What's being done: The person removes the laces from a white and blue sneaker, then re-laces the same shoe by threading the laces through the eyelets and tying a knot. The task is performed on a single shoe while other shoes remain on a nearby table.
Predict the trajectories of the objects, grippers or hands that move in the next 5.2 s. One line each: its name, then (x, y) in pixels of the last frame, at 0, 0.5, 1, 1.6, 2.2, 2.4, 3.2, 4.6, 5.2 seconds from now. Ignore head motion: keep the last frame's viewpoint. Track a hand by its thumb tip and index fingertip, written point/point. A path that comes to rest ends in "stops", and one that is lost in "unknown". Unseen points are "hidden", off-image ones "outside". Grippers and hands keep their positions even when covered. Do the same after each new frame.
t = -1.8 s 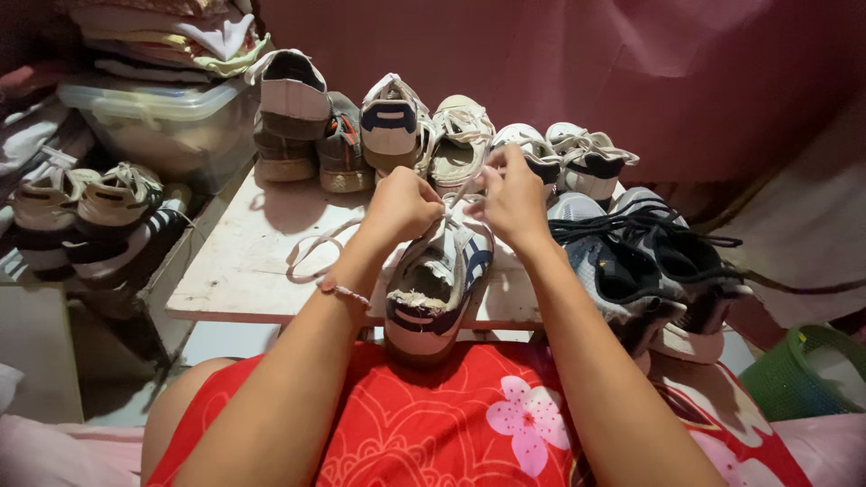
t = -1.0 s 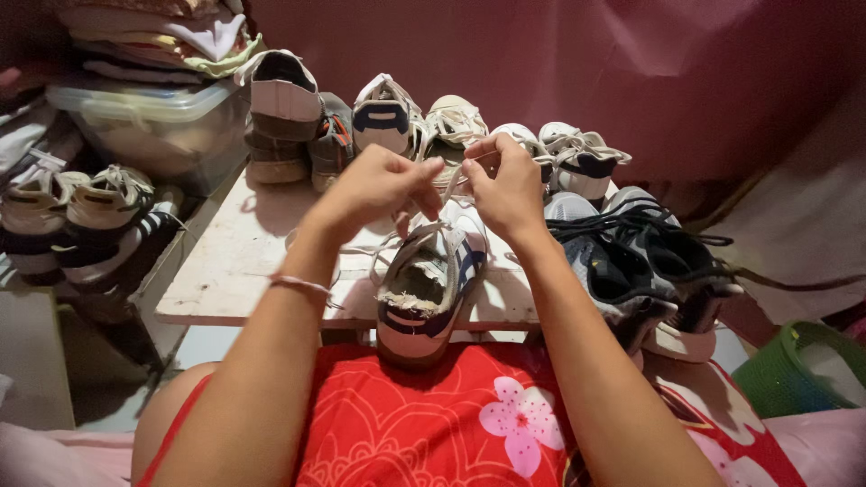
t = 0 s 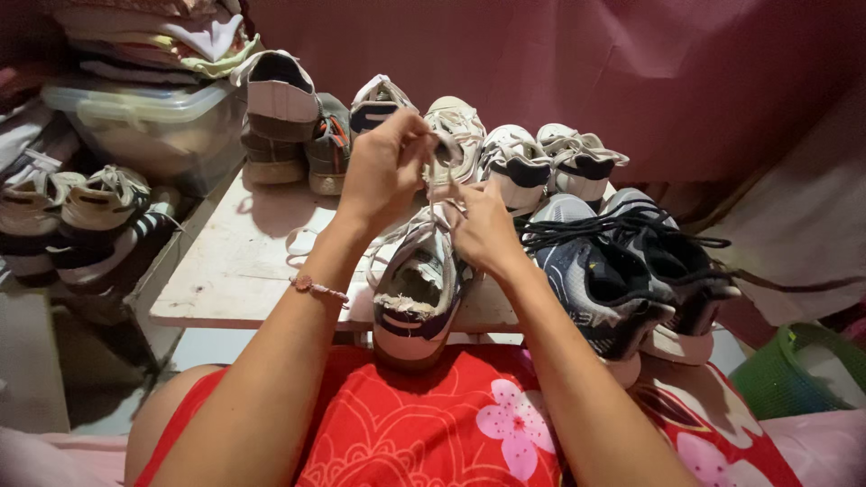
white shoelace: (433, 183) (443, 204) (440, 181) (441, 202) (438, 184) (439, 181) (438, 203) (442, 201) (432, 159)
left hand: (429, 140)/(427, 144) (437, 209)/(437, 203) (437, 168)/(430, 170) (432, 203)/(439, 200) (428, 179)/(422, 185) (435, 164)/(434, 171) (437, 208)/(432, 207) (439, 205)/(435, 202) (416, 138)/(418, 142)
right hand: (439, 207)/(434, 197) (446, 199)/(452, 194) (440, 208)/(440, 199) (439, 199)/(438, 194) (442, 212)/(447, 202) (436, 205)/(434, 200) (442, 197)/(445, 196) (457, 188)/(442, 199) (439, 204)/(435, 202)

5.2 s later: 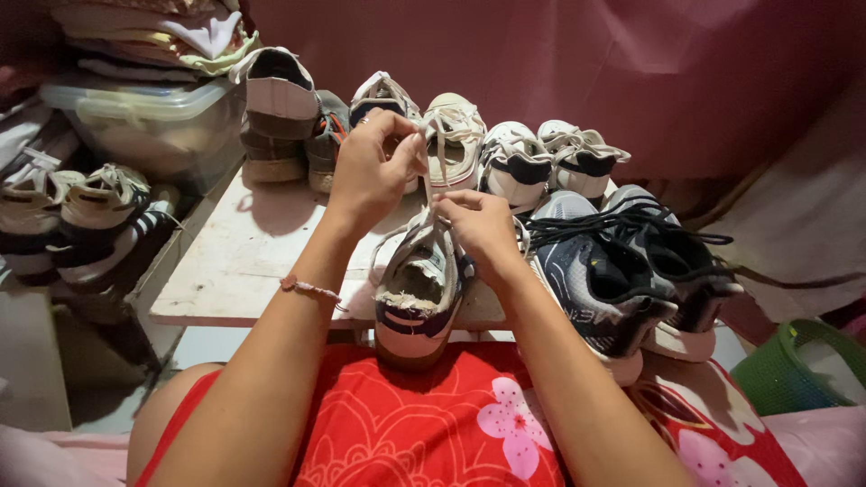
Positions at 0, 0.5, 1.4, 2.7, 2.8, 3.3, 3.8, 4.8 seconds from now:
white shoelace: (433, 160) (442, 193) (438, 192) (421, 138) (345, 105) (455, 113) (355, 122) (372, 101)
left hand: (417, 138)/(419, 142) (437, 208)/(436, 205) (439, 211)/(431, 208) (378, 116)/(383, 132) (307, 83)/(321, 95) (343, 142)/(340, 148) (328, 55)/(355, 64) (238, 94)/(258, 89)
right hand: (440, 205)/(436, 202) (447, 196)/(444, 199) (451, 206)/(444, 201) (474, 220)/(486, 204) (482, 217)/(485, 214) (456, 84)/(452, 82) (403, 122)/(385, 128) (466, 123)/(461, 136)

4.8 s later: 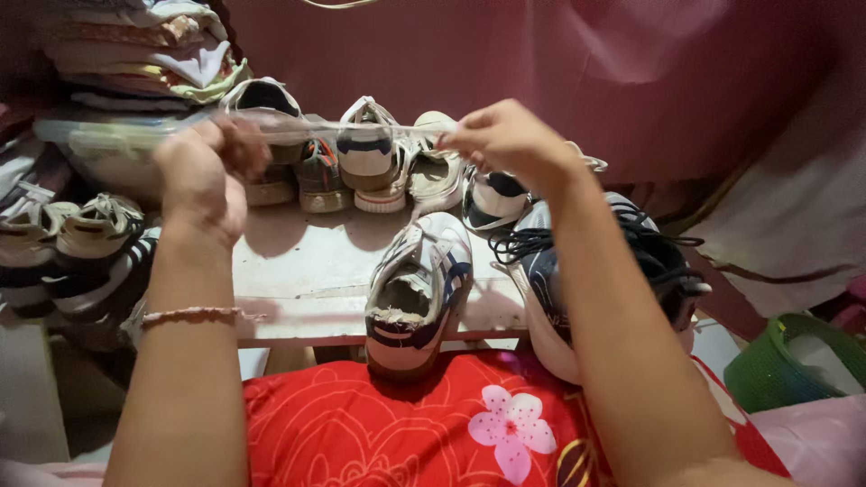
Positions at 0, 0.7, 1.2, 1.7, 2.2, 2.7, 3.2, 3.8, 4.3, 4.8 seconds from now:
white and blue sneaker with frayed heel: (417, 294) (419, 294) (456, 189) (451, 152) (453, 153) (447, 155) (454, 145) stops
white and blue sneaker: (368, 143) (368, 143) (368, 143) (368, 143) (368, 143) (377, 111) (421, 44) (493, 257) (462, 314) (455, 315)
white shoelace: (352, 127) (420, 119) (423, 95) (443, 96) (442, 125) (430, 136) (442, 126) stops
left hand: (225, 125)/(244, 120) (400, 273)/(392, 278) (427, 155)/(415, 169) (434, 123)/(424, 125) (416, 123)/(405, 117) (381, 155)/(384, 153) (442, 155)/(422, 131) (488, 252)/(453, 235) (434, 220)/(421, 221) (455, 249)/(432, 246)
right hand: (443, 143)/(440, 154) (433, 54)/(432, 68) (437, 80)/(437, 88) (459, 102)/(465, 94) (456, 141)/(467, 128) (449, 142)/(453, 137) (457, 82)/(451, 126) (444, 187)/(457, 209) (457, 278)/(474, 243) (459, 291)/(474, 249)

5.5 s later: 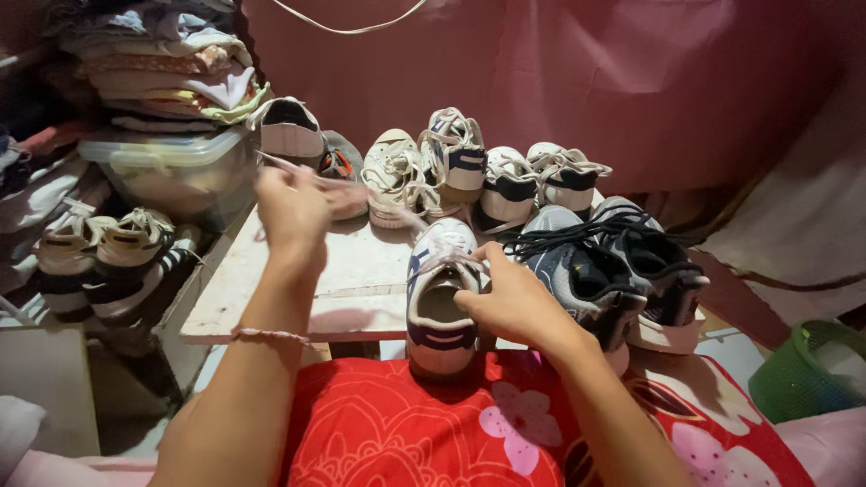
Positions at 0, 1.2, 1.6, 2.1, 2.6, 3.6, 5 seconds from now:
white shoelace: (392, 210) (451, 259) (444, 259) (434, 256) (449, 255) (438, 235) (447, 252)
left hand: (307, 162)/(310, 172) (444, 260)/(437, 258) (436, 262)/(432, 260) (429, 245)/(427, 264) (448, 259)/(442, 262) (377, 189)/(377, 198) (446, 254)/(434, 245)
right hand: (462, 298)/(478, 259) (462, 258)/(473, 261) (443, 268)/(457, 250) (439, 265)/(451, 254) (453, 253)/(453, 258) (494, 223)/(499, 227) (454, 257)/(464, 252)

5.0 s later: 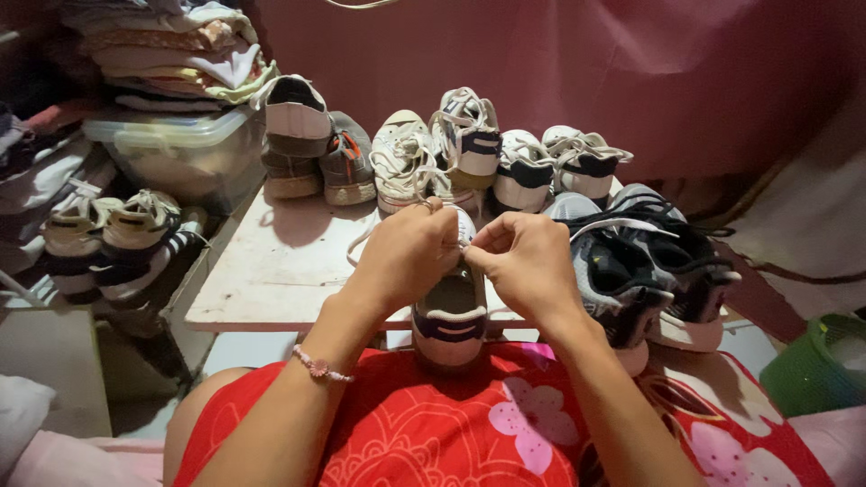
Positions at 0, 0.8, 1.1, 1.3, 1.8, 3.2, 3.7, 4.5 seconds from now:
white shoelace: (460, 245) (450, 241) (458, 246) (455, 246) (435, 240) (427, 238) (454, 249) (415, 240)
left hand: (459, 246)/(447, 237) (437, 232)/(437, 213) (458, 253)/(459, 246) (456, 255)/(451, 243) (406, 214)/(407, 221) (383, 220)/(372, 226) (450, 258)/(446, 248) (368, 188)/(368, 196)

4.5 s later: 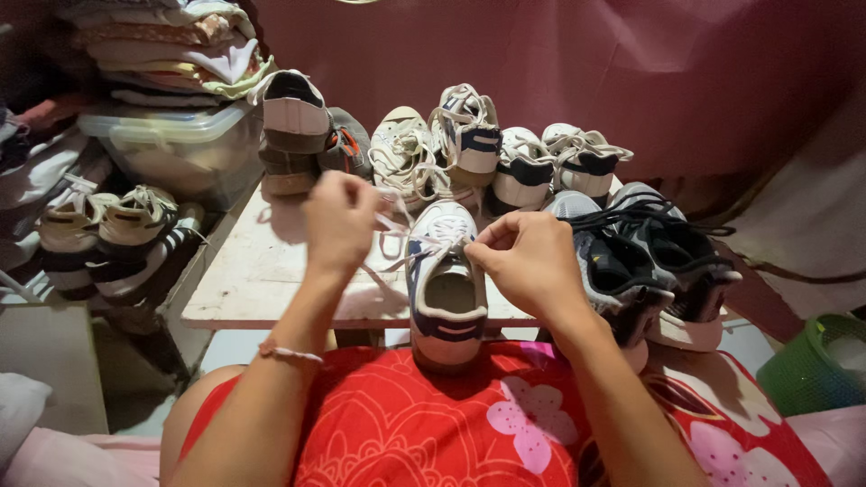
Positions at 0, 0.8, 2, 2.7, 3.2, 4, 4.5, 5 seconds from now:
white shoelace: (417, 235) (443, 248) (455, 238) (441, 242) (443, 244) (481, 229) (412, 233) (412, 233)
gray and black running shoe: (613, 273) (613, 273) (613, 273) (613, 273) (613, 273) (613, 273) (592, 297) (591, 303)
left hand: (369, 181)/(369, 190) (435, 259)/(418, 248) (435, 250)/(419, 247) (428, 248)/(416, 249) (429, 248)/(414, 245) (470, 216)/(462, 198) (560, 240)/(554, 230) (547, 248)/(530, 236)
right hand: (471, 248)/(483, 249) (449, 238)/(454, 229) (475, 216)/(475, 200) (439, 252)/(447, 241) (452, 229)/(457, 230) (535, 215)/(538, 202) (602, 196)/(601, 185) (573, 221)/(568, 183)

